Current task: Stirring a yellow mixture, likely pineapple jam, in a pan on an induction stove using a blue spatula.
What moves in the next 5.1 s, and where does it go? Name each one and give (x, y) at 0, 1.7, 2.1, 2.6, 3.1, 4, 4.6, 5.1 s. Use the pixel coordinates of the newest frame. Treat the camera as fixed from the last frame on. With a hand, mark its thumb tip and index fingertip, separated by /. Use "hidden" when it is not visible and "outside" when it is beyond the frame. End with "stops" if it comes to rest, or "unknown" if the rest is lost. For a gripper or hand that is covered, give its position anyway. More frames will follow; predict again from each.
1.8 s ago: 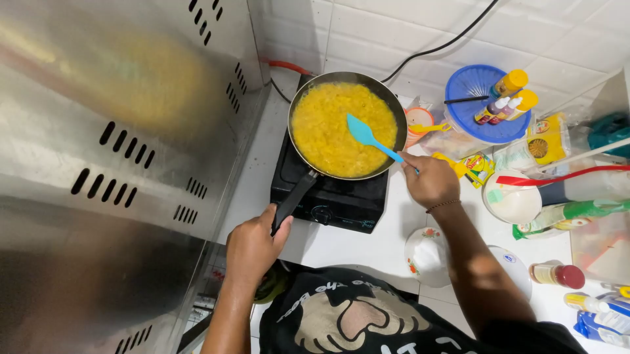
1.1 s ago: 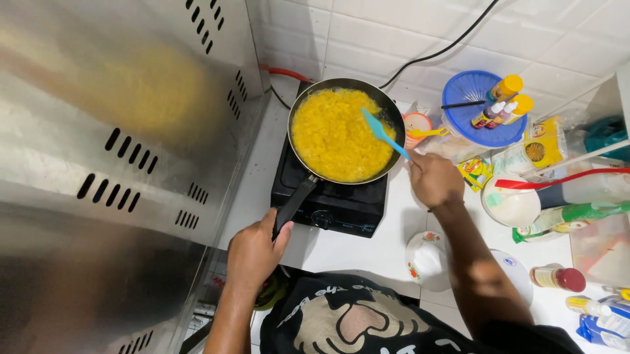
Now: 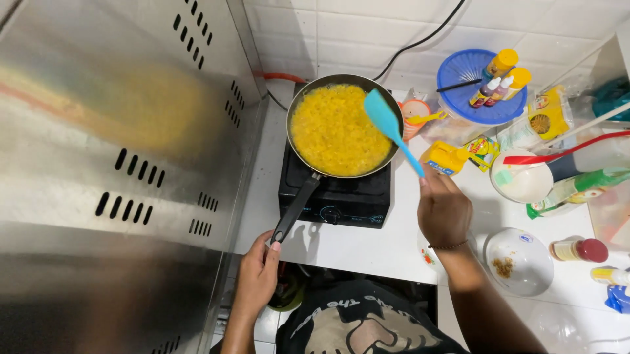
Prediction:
blue silicone spatula: (398, 140) (437, 125) (448, 123) (445, 124) (433, 121) (372, 78) (347, 114) (385, 84)
left hand: (276, 244)/(278, 231) (283, 77)/(372, 113) (248, 144)/(381, 197) (156, 175)/(327, 233) (121, 260)/(181, 280) (279, 247)/(264, 232) (279, 245)/(275, 229) (282, 240)/(272, 224)
right hand: (427, 180)/(423, 163) (453, 168)/(453, 160) (463, 167)/(456, 165) (463, 169)/(457, 160) (453, 163)/(449, 153) (420, 75)/(404, 73) (391, 104)/(372, 107) (428, 95)/(410, 83)

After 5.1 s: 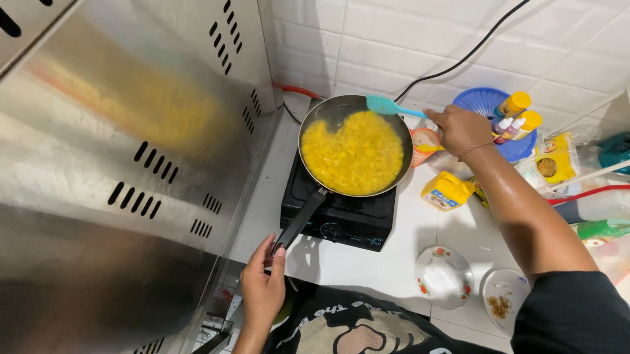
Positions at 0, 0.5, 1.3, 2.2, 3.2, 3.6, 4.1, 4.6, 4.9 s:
blue silicone spatula: (400, 110) (367, 143) (382, 138) (391, 156) (351, 95) (418, 137) (383, 178) (351, 173) (359, 157)
left hand: (282, 252)/(273, 235) (283, 252)/(279, 236) (288, 254)/(280, 234) (288, 254)/(278, 235) (299, 240)/(293, 238) (298, 238)/(291, 241) (303, 236)/(292, 231) (302, 237)/(296, 239) (301, 237)/(295, 242)
right hand: (441, 126)/(424, 113) (408, 148)/(392, 143) (413, 154)/(400, 144) (434, 165)/(419, 161) (400, 79)/(377, 82) (454, 118)/(447, 124) (407, 166)/(404, 168) (372, 180)/(367, 176) (389, 169)/(384, 166)

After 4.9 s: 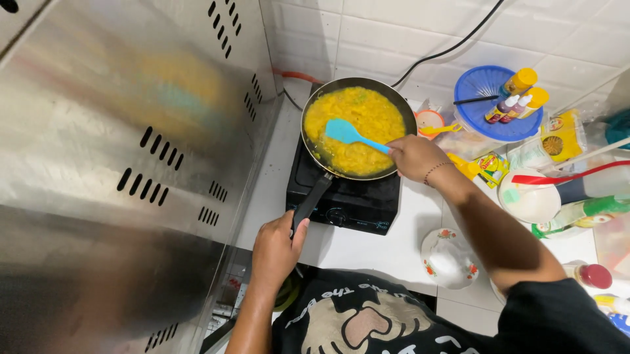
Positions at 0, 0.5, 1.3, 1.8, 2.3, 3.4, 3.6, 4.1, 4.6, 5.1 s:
blue silicone spatula: (360, 140) (386, 146) (377, 178) (395, 159) (404, 121) (334, 120) (367, 123) (375, 75) (345, 111) (418, 125)
left hand: (305, 220)/(299, 225) (305, 225)/(289, 207) (357, 332)/(363, 307) (350, 328)/(359, 308) (303, 252)/(280, 229) (294, 225)/(296, 214) (295, 226)/(295, 212) (299, 230)/(294, 207) stops
right hand: (392, 150)/(386, 147) (417, 173)/(404, 168) (383, 209)/(370, 200) (389, 187)/(381, 177) (456, 137)/(436, 124) (374, 89)/(352, 97) (404, 96)/(384, 101) (427, 68)/(396, 67) (385, 90)/(365, 97) (475, 133)/(446, 124)

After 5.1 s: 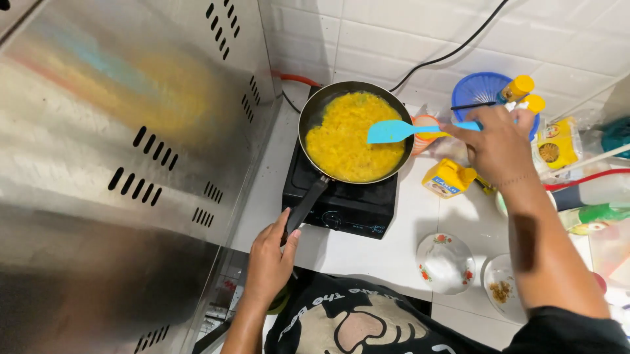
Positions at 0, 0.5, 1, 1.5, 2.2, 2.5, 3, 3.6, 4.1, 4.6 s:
blue silicone spatula: (415, 130) (394, 159) (406, 133) (405, 141) (387, 151) (365, 165) (394, 149) (402, 142) (404, 103) (416, 149)
left hand: (297, 234)/(288, 209) (296, 236)/(286, 213) (299, 234)/(288, 210) (296, 230)/(293, 211) (297, 231)/(295, 212) (297, 231)/(295, 212) (297, 231)/(294, 211) (300, 232)/(289, 210) (299, 228)/(295, 227) (302, 226)/(294, 220)
right hand: (472, 138)/(444, 129) (430, 190)/(418, 176) (446, 166)/(433, 147) (428, 159)/(420, 148) (416, 173)/(403, 163) (401, 181)/(387, 174) (419, 171)/(409, 165) (445, 152)/(429, 147) (443, 103)/(436, 109) (447, 136)/(439, 140)

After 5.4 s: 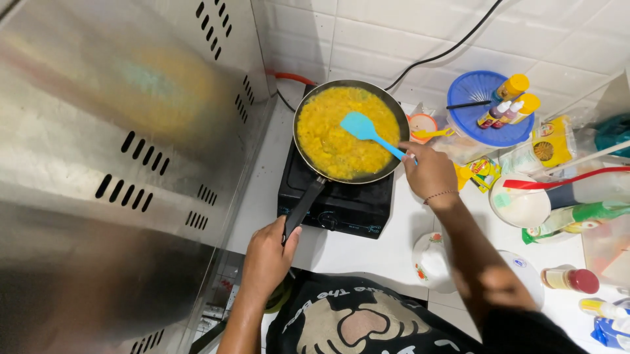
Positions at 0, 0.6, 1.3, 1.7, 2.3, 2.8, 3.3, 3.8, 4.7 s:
blue silicone spatula: (377, 139) (382, 144) (385, 152) (387, 142) (394, 119) (378, 144) (420, 123) (407, 130) (414, 148)
left hand: (299, 229)/(294, 229) (299, 230)/(293, 223) (298, 230)/(292, 232) (299, 230)/(293, 230) (299, 231)/(287, 213) (295, 239)/(283, 218) (289, 234)/(277, 217) (283, 233)/(278, 215) (277, 242)/(263, 218)
right hand: (403, 160)/(396, 147) (404, 166)/(396, 159) (414, 167)/(409, 158) (411, 160)/(404, 151) (421, 168)/(418, 147) (408, 175)/(405, 153) (430, 175)/(437, 155) (422, 168)/(428, 149) (423, 193)/(428, 181)

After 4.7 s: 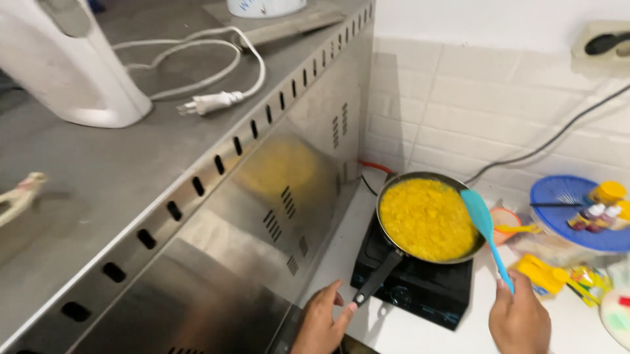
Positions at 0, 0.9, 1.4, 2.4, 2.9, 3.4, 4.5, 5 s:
blue silicone spatula: (489, 238) (487, 244) (496, 245) (480, 200) (452, 187) (430, 221) (442, 237) (475, 198)
left hand: (353, 303)/(342, 280) (362, 305)/(352, 280) (366, 304)/(355, 279) (367, 305)/(353, 278) (366, 302)/(363, 282) stops
right hand: (501, 283)/(507, 273) (505, 286)/(504, 277) (506, 287)/(504, 281) (521, 228)/(515, 217) (491, 198)/(474, 194) (485, 225)/(461, 219) (499, 248)/(467, 239) (515, 215)/(498, 204)

